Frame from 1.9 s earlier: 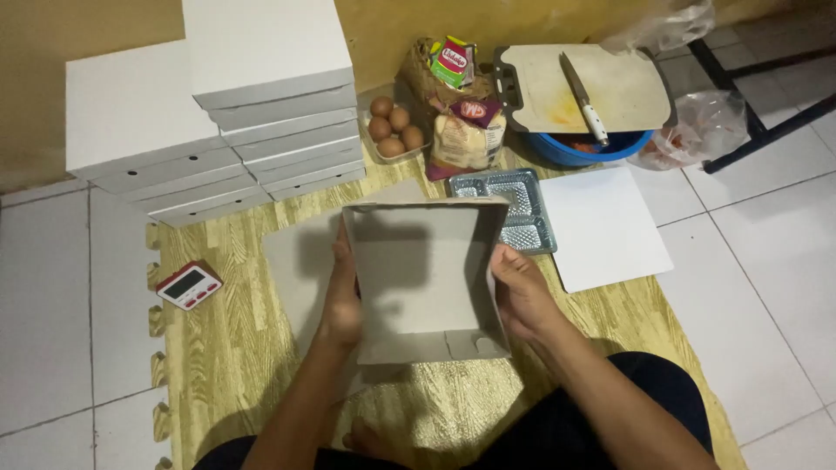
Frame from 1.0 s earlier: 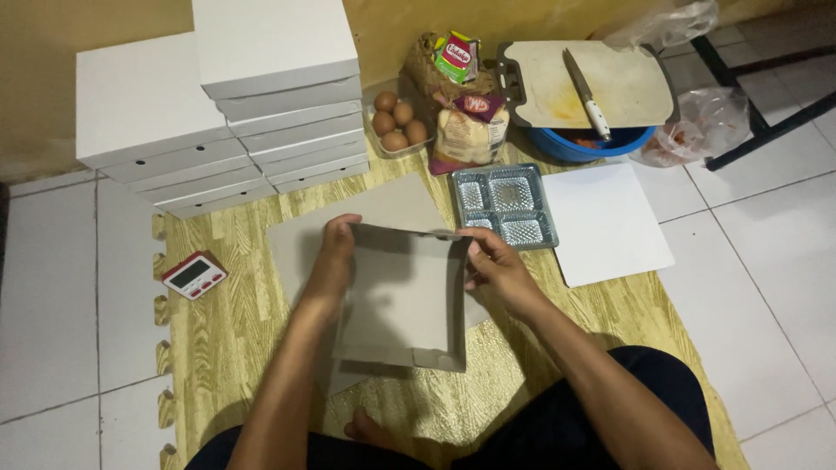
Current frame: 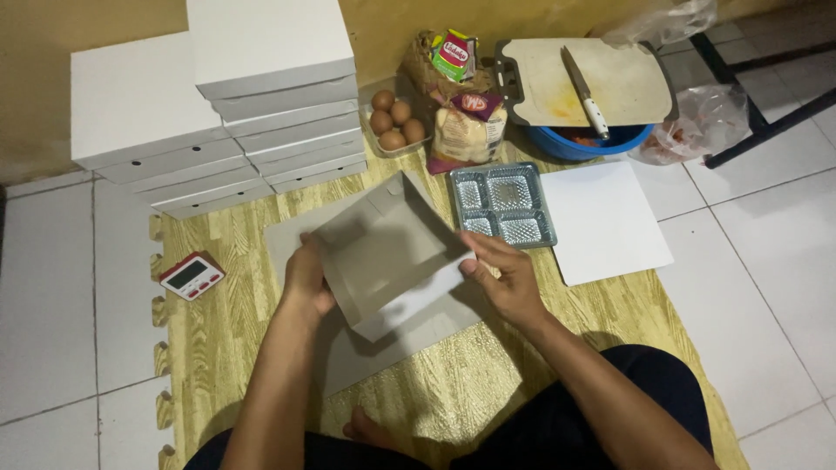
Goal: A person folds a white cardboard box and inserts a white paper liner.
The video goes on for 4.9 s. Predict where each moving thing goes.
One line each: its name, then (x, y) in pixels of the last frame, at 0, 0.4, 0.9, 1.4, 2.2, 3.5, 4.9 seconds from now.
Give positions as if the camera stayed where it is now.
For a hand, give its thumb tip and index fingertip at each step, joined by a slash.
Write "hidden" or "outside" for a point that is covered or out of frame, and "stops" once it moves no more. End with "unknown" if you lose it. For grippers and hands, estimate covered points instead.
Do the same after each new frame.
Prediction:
open cardboard box: (391, 252) (382, 226) (407, 228) (374, 281) (386, 275) stops
clear plastic compartment tray: (502, 205) (502, 205) (502, 205) (502, 205) (502, 205) (499, 213) (488, 220)
left hand: (300, 235)/(316, 248) (299, 232)/(319, 241) (334, 247)/(332, 255) (307, 222)/(309, 219) (439, 282)/(440, 268) (482, 299)/(468, 270) (411, 233)/(426, 249)
right hand: (461, 262)/(459, 234) (433, 297)/(452, 291) (430, 291)/(456, 298) (474, 257)/(485, 263) (480, 273)/(475, 267) (474, 275)/(480, 268) (550, 208)/(544, 209)

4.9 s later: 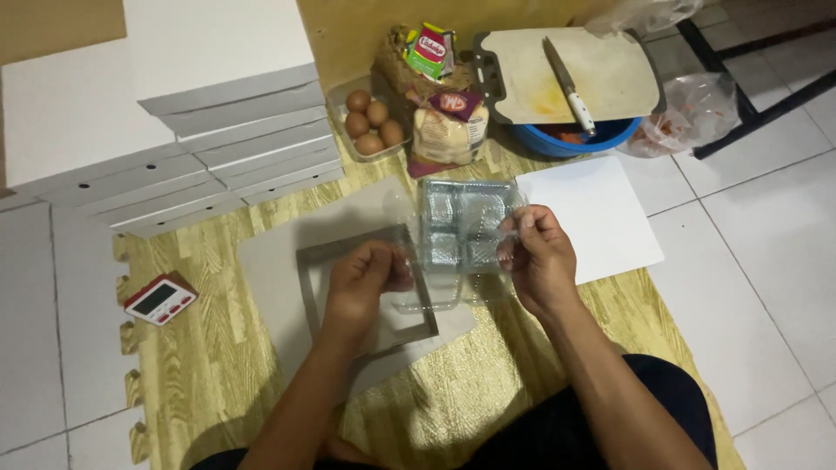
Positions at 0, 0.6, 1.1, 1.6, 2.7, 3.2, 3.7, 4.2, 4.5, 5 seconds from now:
open cardboard box: (367, 295) (367, 295) (363, 292) (370, 301) (366, 303) (477, 207) (484, 197) (229, 322) stops
clear plastic compartment tray: (455, 248) (352, 294) (359, 296) (364, 302) (364, 305) (471, 214) (476, 206) (237, 322) stops
left hand: (384, 247)/(401, 263) (276, 240)/(283, 232) (302, 270)/(305, 246) (309, 280)/(310, 256) (312, 301)/(295, 306) (429, 242)/(416, 217) (441, 243)/(426, 225) (450, 314)/(450, 291) (488, 295)/(488, 272) (465, 281)/(451, 244)
right hand: (530, 213)/(525, 214) (427, 320)/(412, 314) (396, 332)/(397, 332) (379, 373)/(394, 355) (433, 312)/(439, 301) (537, 238)/(536, 237) (529, 212)/(546, 211) (538, 227)/(544, 213) (525, 227)/(522, 218) (485, 247)/(509, 221)

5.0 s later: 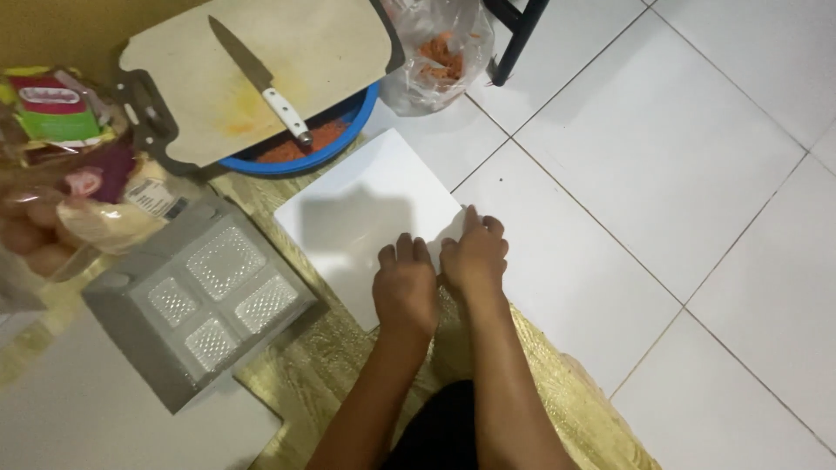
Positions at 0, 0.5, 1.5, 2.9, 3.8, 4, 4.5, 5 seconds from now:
white paperboard sheet with gray back: (375, 225) (375, 225) (317, 258) (315, 303) (299, 323) (306, 327) (321, 320) (317, 326)
left hand: (430, 280)/(413, 242) (410, 302)/(395, 260) (422, 292)/(398, 258) (261, 291)/(283, 298) (270, 302)/(271, 295) (278, 305)/(277, 296) (274, 310)/(269, 300) (390, 306)/(388, 271)
right hand: (448, 244)/(471, 214) (424, 258)/(448, 223) (432, 223)/(429, 221) (431, 269)/(429, 267) (400, 310)/(409, 278) (396, 301)/(416, 261) (408, 303)/(417, 292) (410, 297)/(417, 279)

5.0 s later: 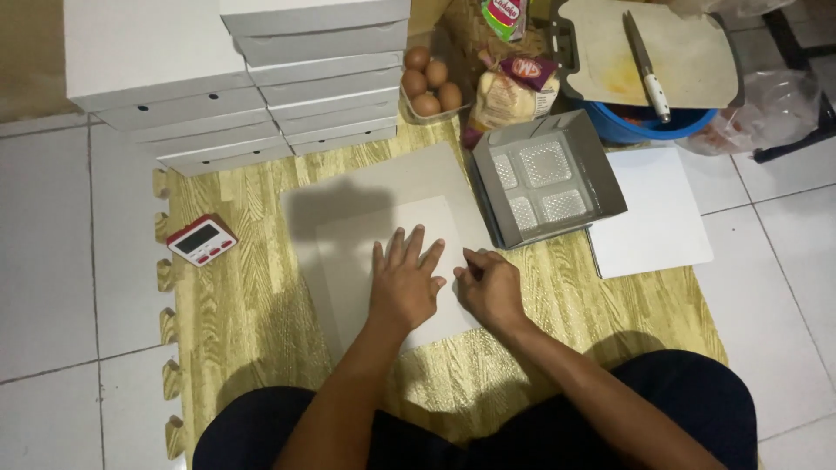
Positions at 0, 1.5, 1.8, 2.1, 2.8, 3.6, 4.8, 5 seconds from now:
white paperboard sheet with gray back: (396, 278) (375, 279) stops
left hand: (441, 277)/(440, 244) (429, 275)/(417, 236) (434, 282)/(414, 235) (433, 284)/(409, 234) (432, 282)/(409, 237) (436, 292)/(410, 236) (431, 290)/(409, 232) (428, 289)/(415, 232)
right hand: (457, 273)/(464, 257) (445, 299)/(449, 298) (442, 283)/(452, 289) (436, 268)/(441, 275) (415, 211)/(420, 214) (423, 239)/(431, 250) (451, 313)/(459, 317) (452, 317)/(459, 317)

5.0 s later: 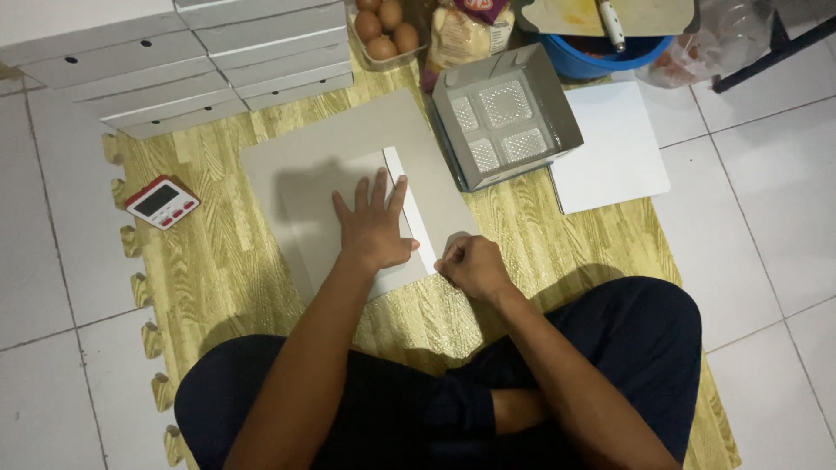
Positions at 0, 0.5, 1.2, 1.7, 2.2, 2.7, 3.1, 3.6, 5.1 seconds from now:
white paperboard sheet with gray back: (358, 226) (364, 224) (392, 218) (383, 221) (376, 219) stops
left hand: (413, 240)/(399, 182) (416, 217)/(419, 210) (329, 218)/(307, 189) (422, 237)/(422, 197) (416, 239)/(416, 194) (413, 242)/(419, 194) (429, 242)/(417, 191) (431, 244)/(412, 188) (431, 243)/(407, 194)
right hand: (436, 269)/(443, 268) (439, 240)/(449, 243) (444, 230)/(451, 230) (442, 234)/(451, 222) (426, 242)/(427, 236) (417, 257)/(422, 225) (448, 255)/(453, 253) (439, 242)/(451, 250) (410, 152)/(415, 155)

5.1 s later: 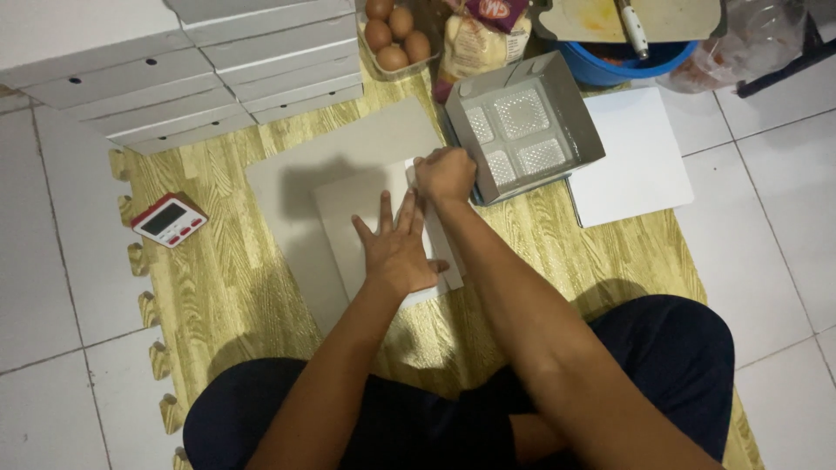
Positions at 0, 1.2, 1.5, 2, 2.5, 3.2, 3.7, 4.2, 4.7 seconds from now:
white paperboard sheet with gray back: (387, 235) (384, 239) (386, 239) (380, 253) (394, 262) (381, 267) (375, 262) (366, 260) (368, 264)
left hand: (444, 262)/(418, 209) (442, 260)/(419, 202) (442, 259)/(423, 202) (441, 235)/(428, 228) (380, 199)/(376, 202) (381, 222)/(389, 188) (426, 239)/(418, 207) (448, 241)/(455, 234) (454, 239)/(452, 249)
right hand: (421, 163)/(426, 166) (466, 282)/(469, 290) (468, 291)/(474, 295) (459, 283)/(474, 282) (464, 271)/(472, 258) (467, 292)/(470, 260) (459, 273)/(469, 240) (459, 261)/(465, 237) (457, 252)/(462, 256)

